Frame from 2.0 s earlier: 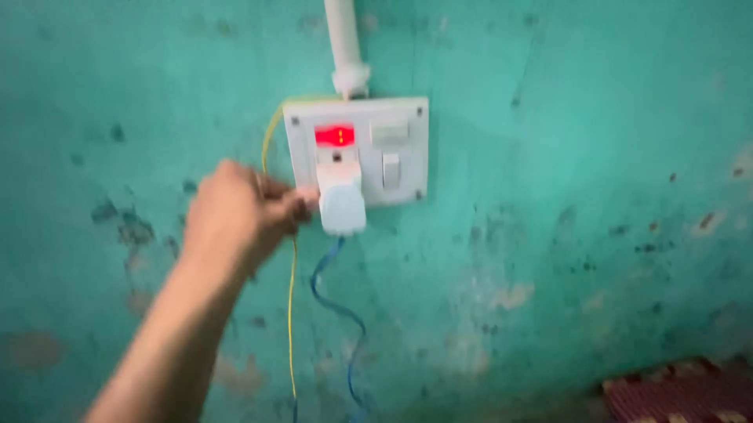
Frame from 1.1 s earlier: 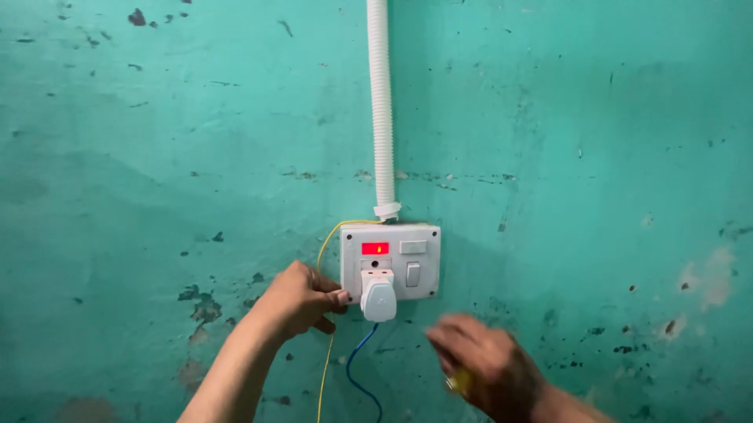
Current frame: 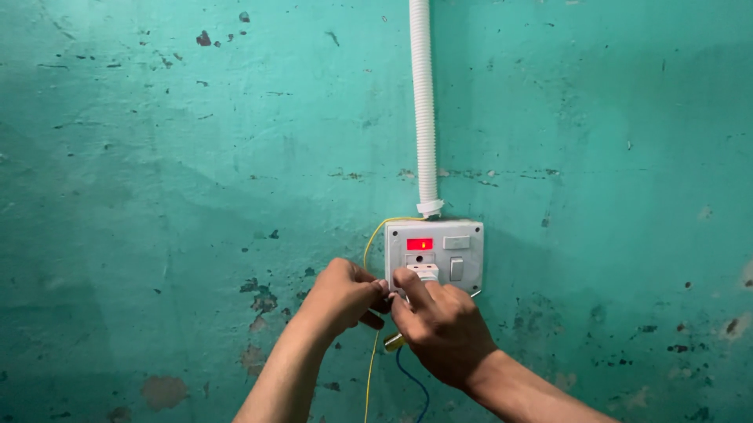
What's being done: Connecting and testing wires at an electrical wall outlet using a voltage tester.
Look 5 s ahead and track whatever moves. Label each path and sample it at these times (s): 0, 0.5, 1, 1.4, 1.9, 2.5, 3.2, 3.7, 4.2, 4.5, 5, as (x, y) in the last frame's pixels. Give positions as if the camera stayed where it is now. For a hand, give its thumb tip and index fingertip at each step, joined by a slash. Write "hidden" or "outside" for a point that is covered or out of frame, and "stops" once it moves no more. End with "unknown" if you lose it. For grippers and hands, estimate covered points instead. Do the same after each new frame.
yellow voltage tester screwdriver: (400, 340) (392, 332) (390, 333) (391, 338) (393, 345) (393, 364) (459, 345) (442, 300) (427, 303) (425, 304) (419, 312)
left hand: (383, 282)/(384, 295) (389, 292)/(394, 305) (382, 291)/(389, 311) (376, 297)/(387, 313) (382, 294)/(387, 314) (374, 280)/(390, 298) (374, 276)/(396, 297) (381, 275)/(397, 300) stops
right hand: (403, 311)/(406, 304) (411, 314)/(415, 311) (411, 315)/(416, 316) (393, 319)/(406, 313) (407, 319)/(416, 314) (418, 352)/(415, 309) (429, 342)/(442, 342) (430, 303)/(438, 283) (421, 311)/(426, 298) (421, 313)/(425, 301) (421, 326)/(423, 311)

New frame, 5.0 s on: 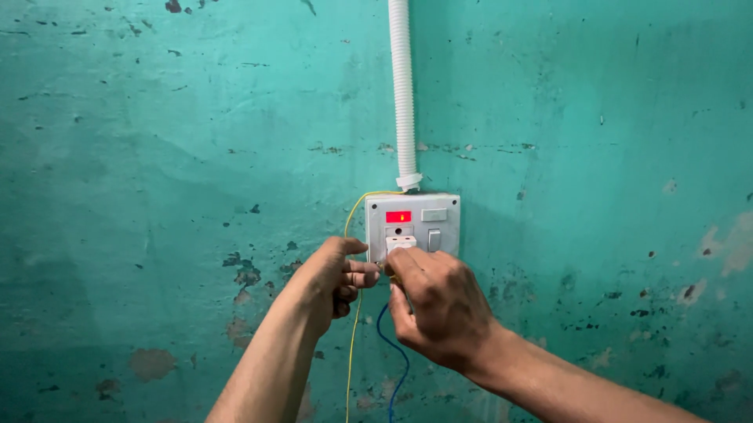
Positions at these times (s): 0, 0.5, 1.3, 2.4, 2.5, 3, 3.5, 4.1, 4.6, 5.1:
yellow voltage tester screwdriver: (393, 277) (390, 269) (380, 280) (377, 279) (378, 279) (379, 277) (381, 276) (382, 293) (374, 296) (375, 313)
left hand: (360, 246)/(370, 270) (363, 252)/(370, 269) (360, 255)/(369, 270) (374, 275)/(366, 280) (374, 273)/(367, 280) (371, 277)/(381, 284) (380, 277)/(375, 295) (370, 286)/(370, 298) (369, 278)/(364, 293) (355, 261)/(365, 278)
right hand: (395, 291)/(397, 277) (387, 284)/(400, 273) (385, 307)/(384, 292) (383, 314)/(382, 299) (387, 312)/(385, 301) (398, 313)/(394, 302) (388, 318)/(384, 286) (379, 296)/(379, 300) (369, 292)/(360, 307) (378, 293)/(375, 316)

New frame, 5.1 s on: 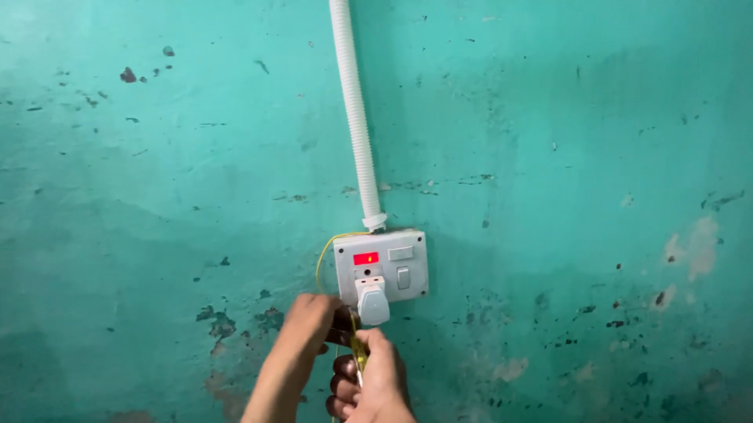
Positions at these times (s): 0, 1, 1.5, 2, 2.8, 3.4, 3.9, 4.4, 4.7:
yellow voltage tester screwdriver: (359, 350) (366, 340) (365, 329) (364, 347) (369, 336) (367, 336) (368, 341) (366, 340) (368, 347)
left hand: (336, 300)/(348, 315) (354, 319)/(356, 335) (353, 314)/(356, 327) (356, 312)/(343, 333) (362, 313)/(355, 332) (352, 313)/(356, 328) (358, 316)/(360, 331) (352, 316)/(357, 330) (359, 317)/(347, 339)
right hand: (361, 329)/(359, 353) (366, 332)/(364, 341) (362, 329)/(365, 336) (363, 328)/(353, 336) (365, 329)/(363, 334) (361, 331)/(363, 338) (360, 334)/(359, 335) (358, 327)/(358, 330) (361, 330)/(355, 335)

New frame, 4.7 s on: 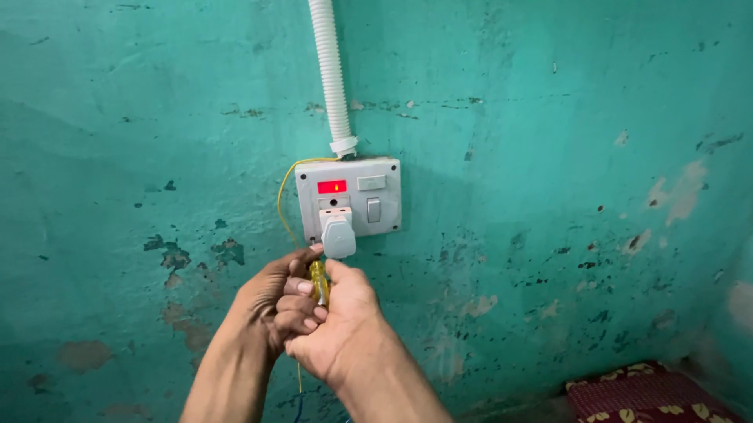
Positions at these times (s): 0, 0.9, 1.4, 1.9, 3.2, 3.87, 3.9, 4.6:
yellow voltage tester screwdriver: (319, 280) (325, 273) (323, 280) (321, 284) (322, 261) stops
left hand: (313, 246)/(298, 271) (312, 237)/(309, 265) (313, 242)/(313, 266) (316, 249)/(309, 271) (308, 236)/(309, 254) (307, 229)/(299, 254) (308, 229)/(301, 253) (306, 232)/(295, 257)
right hand: (312, 261)/(303, 267) (317, 258)/(315, 267) (315, 266)/(308, 274) (318, 270)/(309, 276) (315, 241)/(313, 247) (313, 243)/(314, 254) stops

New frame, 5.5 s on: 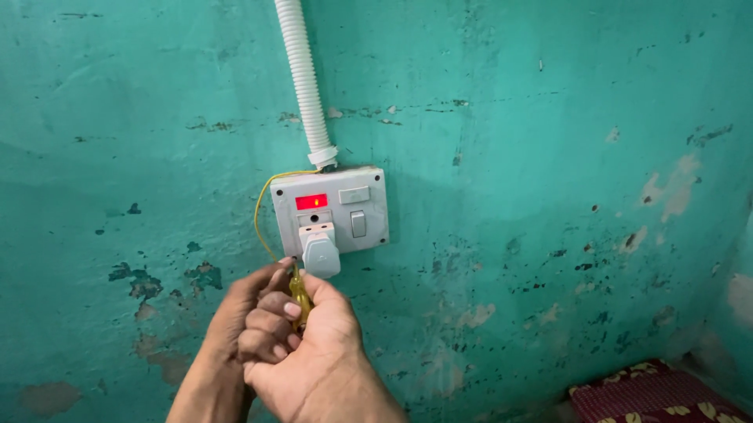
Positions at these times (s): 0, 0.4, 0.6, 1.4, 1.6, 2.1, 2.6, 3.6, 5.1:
yellow voltage tester screwdriver: (299, 293) (293, 304) (293, 302) (299, 300) (299, 296) (298, 301) (302, 303) stops
left hand: (281, 262)/(279, 280) (283, 269)/(276, 290) (289, 266)/(270, 295) (287, 266)/(271, 296) (282, 261)/(274, 290) (261, 266)/(278, 263) (253, 254)/(285, 261) stops
right hand: (294, 283)/(292, 295) (293, 288)/(288, 307) (290, 281)/(282, 303) (293, 284)/(286, 297) (294, 283)/(291, 300) (293, 284)/(294, 312) (300, 290)/(295, 308) (301, 286)/(299, 313) (304, 286)/(294, 314)

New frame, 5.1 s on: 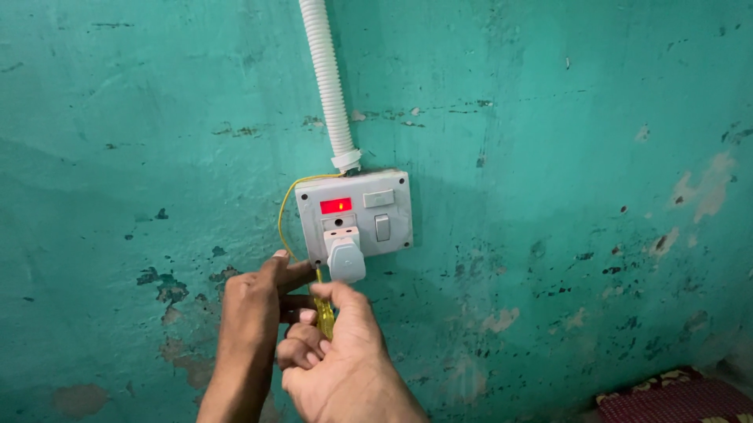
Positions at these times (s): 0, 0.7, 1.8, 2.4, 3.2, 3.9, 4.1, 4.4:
yellow voltage tester screwdriver: (324, 309) (329, 301) (328, 284) (325, 292) (330, 292) (324, 301) (327, 293) (328, 303)
left hand: (277, 252)/(307, 267) (282, 252)/(313, 268) (218, 251)/(314, 268) (226, 237)/(320, 266) (295, 264)/(307, 286) (306, 264)/(308, 290) (312, 264)/(307, 290) (314, 267)/(314, 293)
right hand: (325, 287)/(315, 314) (321, 286)/(314, 298) (329, 280)/(335, 295) (328, 279)/(326, 300) (324, 282)/(313, 286) (323, 282)/(313, 299) (321, 283)/(323, 294) (319, 275)/(313, 297)

